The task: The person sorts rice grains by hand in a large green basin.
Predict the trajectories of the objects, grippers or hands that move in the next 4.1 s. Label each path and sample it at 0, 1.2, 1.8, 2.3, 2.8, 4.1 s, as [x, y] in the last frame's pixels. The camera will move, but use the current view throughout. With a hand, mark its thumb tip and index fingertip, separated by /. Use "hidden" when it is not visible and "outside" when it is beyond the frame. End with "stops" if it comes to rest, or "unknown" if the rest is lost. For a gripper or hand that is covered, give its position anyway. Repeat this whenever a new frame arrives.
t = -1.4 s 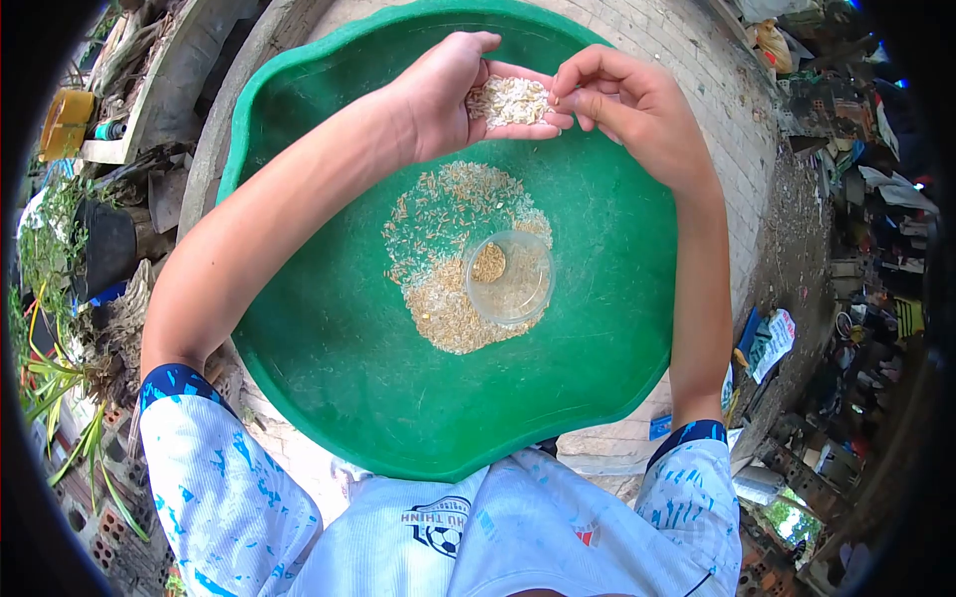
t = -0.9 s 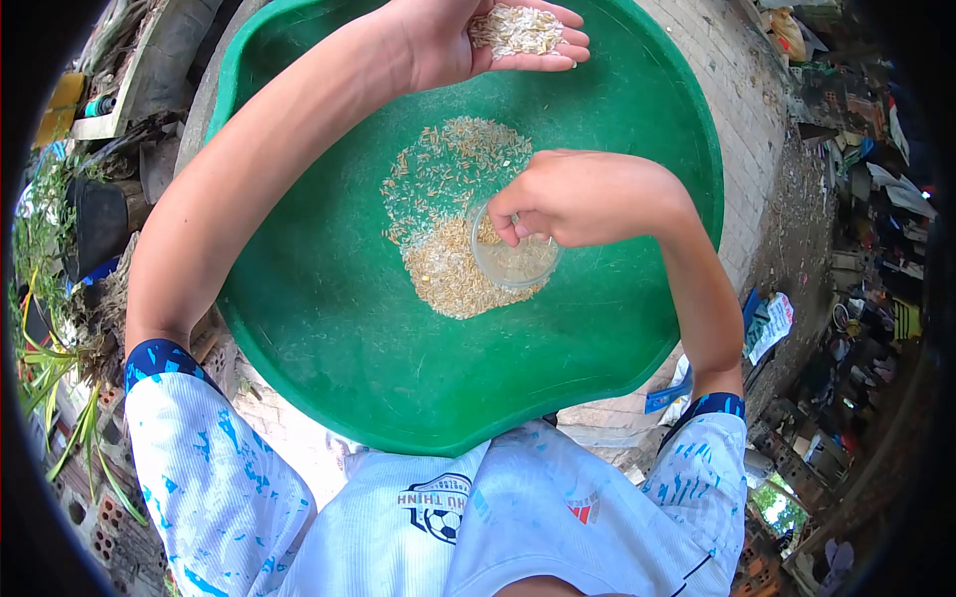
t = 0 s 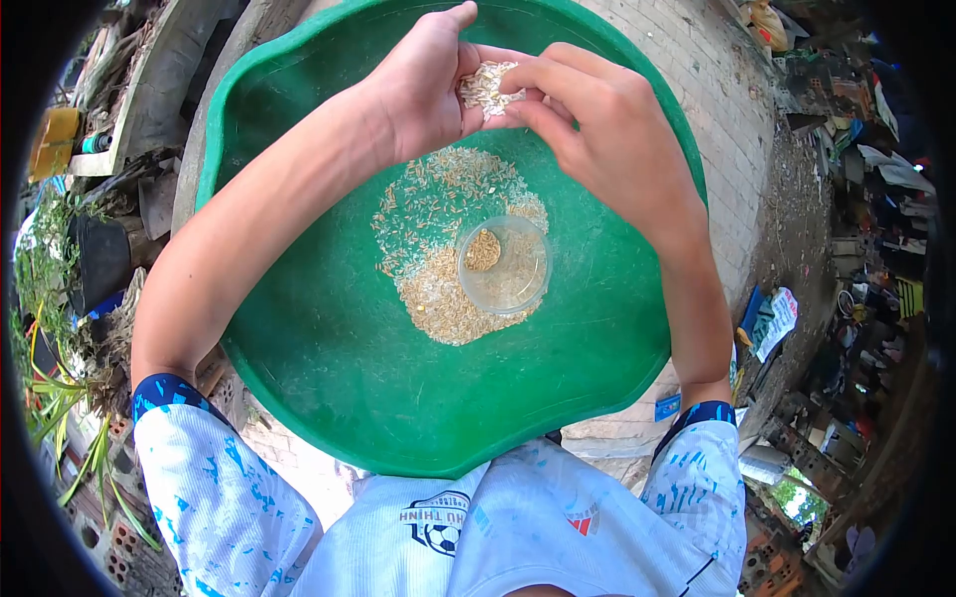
handful of rice grains: [491, 88] [506, 118] [505, 114] [509, 105] stops
left hand: [476, 16]/[530, 68] [484, 27]/[552, 96] [479, 23]/[545, 89] [483, 28]/[544, 86] [475, 23]/[538, 79] [479, 29]/[551, 89]
right hand: [525, 103]/[521, 91] [527, 92]/[523, 91] [524, 91]/[518, 86] [546, 66]/[529, 62] [569, 51]/[519, 41] [568, 224]/[554, 224]

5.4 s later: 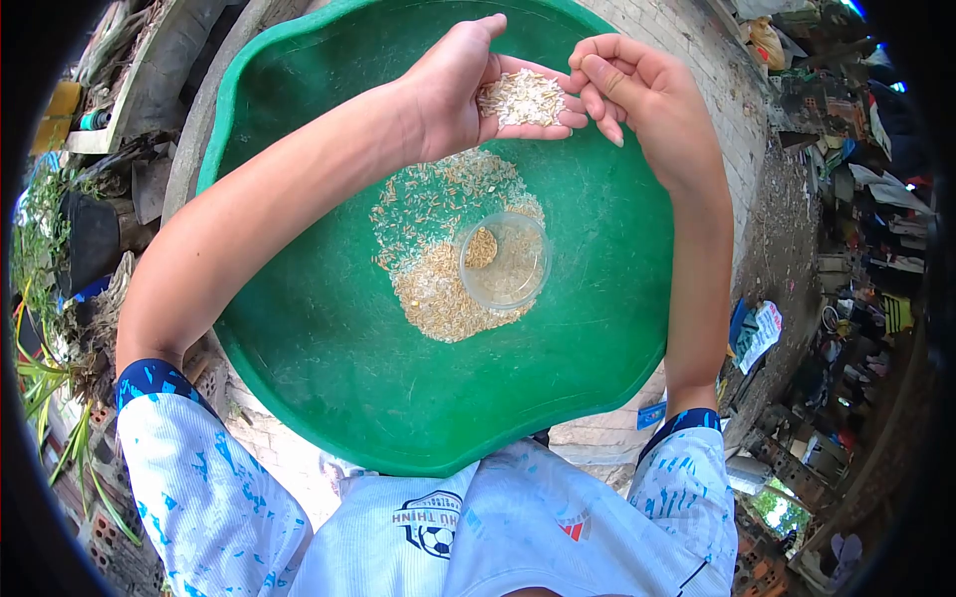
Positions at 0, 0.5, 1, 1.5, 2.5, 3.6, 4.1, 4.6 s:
right hand: [587, 61]/[569, 72] [588, 54]/[574, 59] [547, 161]/[541, 150] [543, 83]/[544, 73] [579, 69]/[562, 83] [506, 257]/[514, 256] [499, 248]/[505, 241] [497, 248]/[507, 242]

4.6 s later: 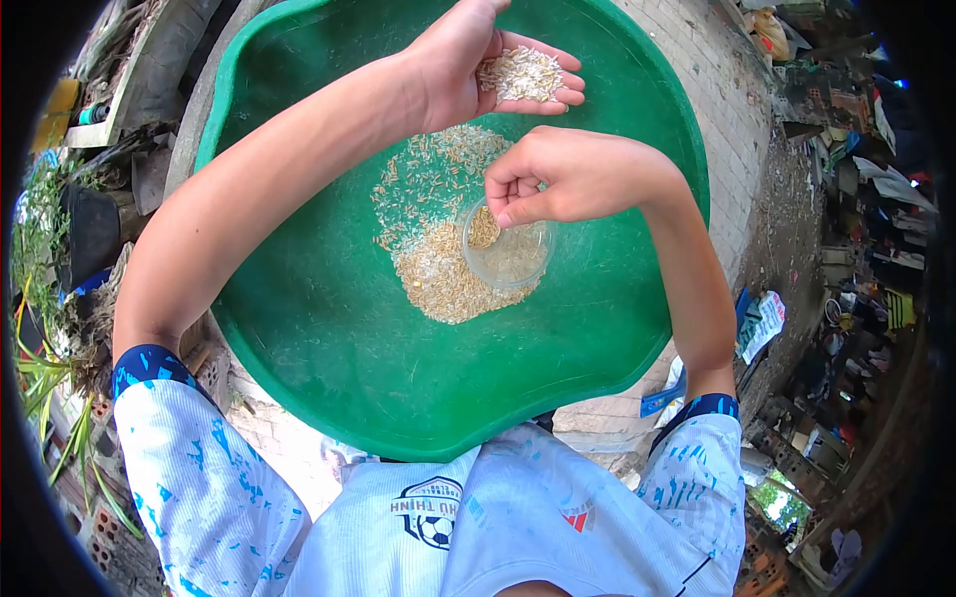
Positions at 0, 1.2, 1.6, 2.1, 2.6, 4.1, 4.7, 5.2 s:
right hand: [501, 222]/[511, 217] [593, 93]/[600, 92] [574, 83]/[576, 74] [592, 50]/[586, 63] [582, 57]/[582, 72] [566, 165]/[559, 158] [565, 60]/[562, 51] [596, 32]/[576, 32]

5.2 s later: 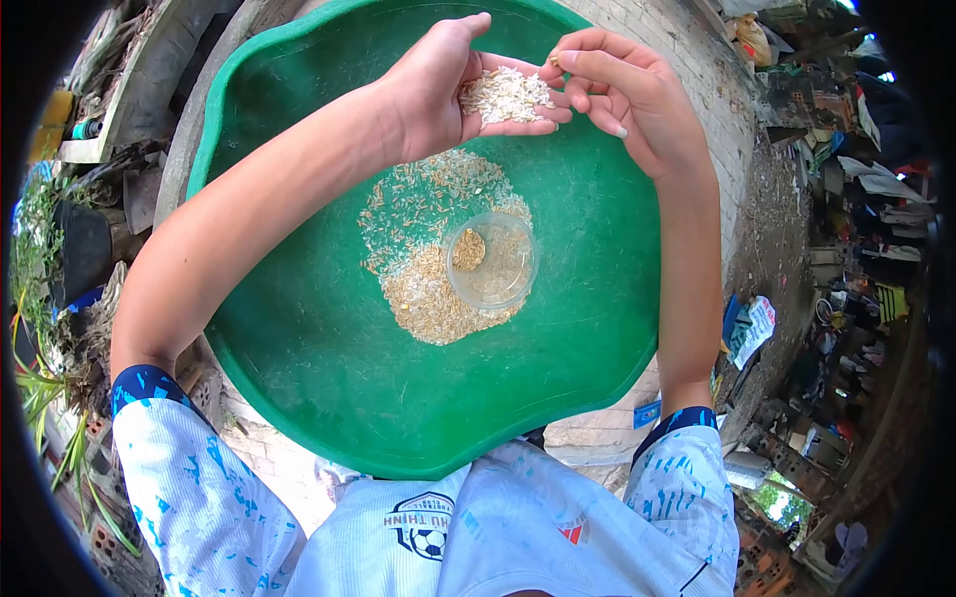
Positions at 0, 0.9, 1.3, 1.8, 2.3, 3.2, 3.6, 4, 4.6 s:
handful of rice grains: [505, 96] [487, 96] [498, 101] [496, 103] [492, 105] [500, 104] [498, 88] [473, 110] [497, 106]
right hand: [572, 57]/[553, 57] [519, 99]/[521, 86] [527, 72]/[526, 85] [514, 89]/[513, 77] [507, 92]/[508, 82] [532, 69]/[525, 68] [494, 212]/[487, 206] [501, 104]/[495, 101] [521, 79]/[512, 84]

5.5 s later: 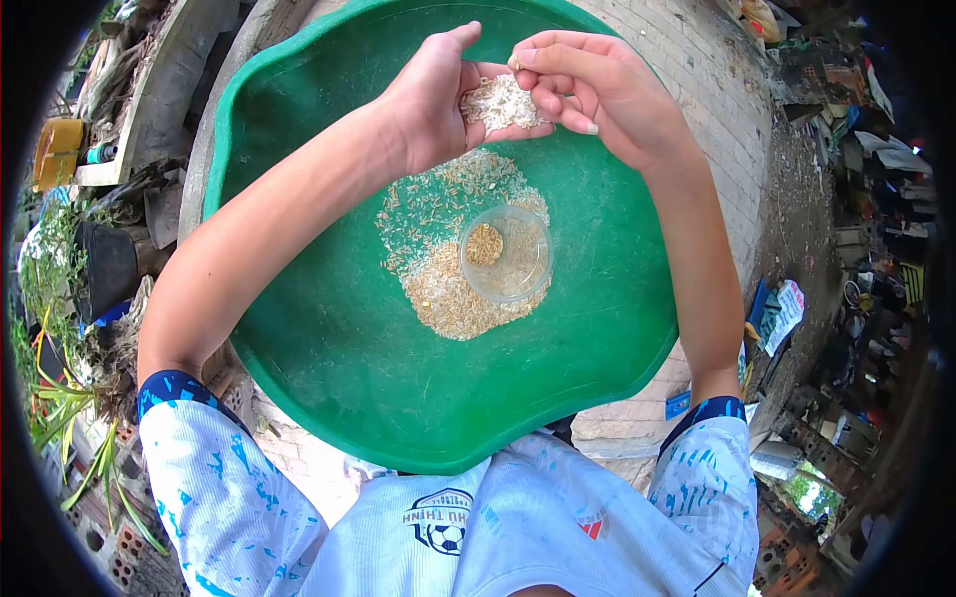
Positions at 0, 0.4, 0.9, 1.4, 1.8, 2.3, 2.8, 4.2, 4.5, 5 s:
right hand: [533, 53]/[516, 72] [543, 42]/[509, 60] [539, 192]/[522, 191] [509, 93]/[499, 83] [507, 82]/[494, 69] [535, 49]/[513, 55] [538, 82]/[521, 81] [528, 64]/[526, 67] [532, 66]/[536, 73] [514, 169]/[536, 170]

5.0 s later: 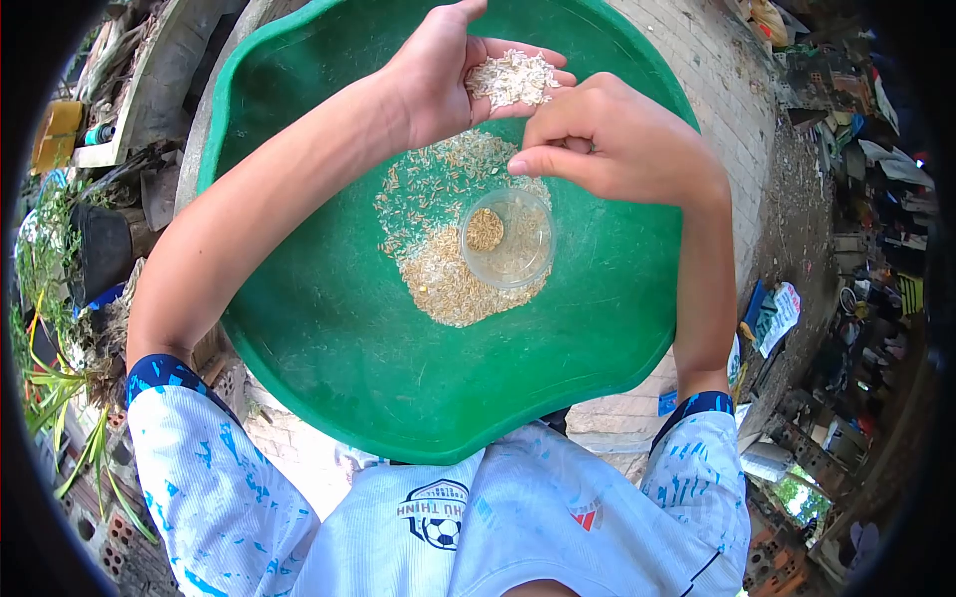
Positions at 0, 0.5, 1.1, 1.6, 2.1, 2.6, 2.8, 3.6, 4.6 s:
handful of rice grains: [512, 79] [489, 101] [511, 74] [511, 87] [507, 88] [506, 89] [511, 86] [501, 88] [507, 82]
left hand: [497, 6]/[549, 61] [482, 7]/[527, 55] outside/[549, 57] [491, 11]/[532, 69] [489, 5]/[547, 66] [484, 7]/[545, 68] [487, 4]/[552, 66] [485, 4]/[536, 61] [484, 1]/[537, 56]
right hand: [522, 149]/[544, 151] [499, 92]/[489, 80] [529, 141]/[530, 142] [492, 99]/[484, 87] [517, 50]/[511, 73] [527, 50]/[515, 71] [531, 59]/[519, 68] [513, 74]/[512, 68] [529, 64]/[527, 55]

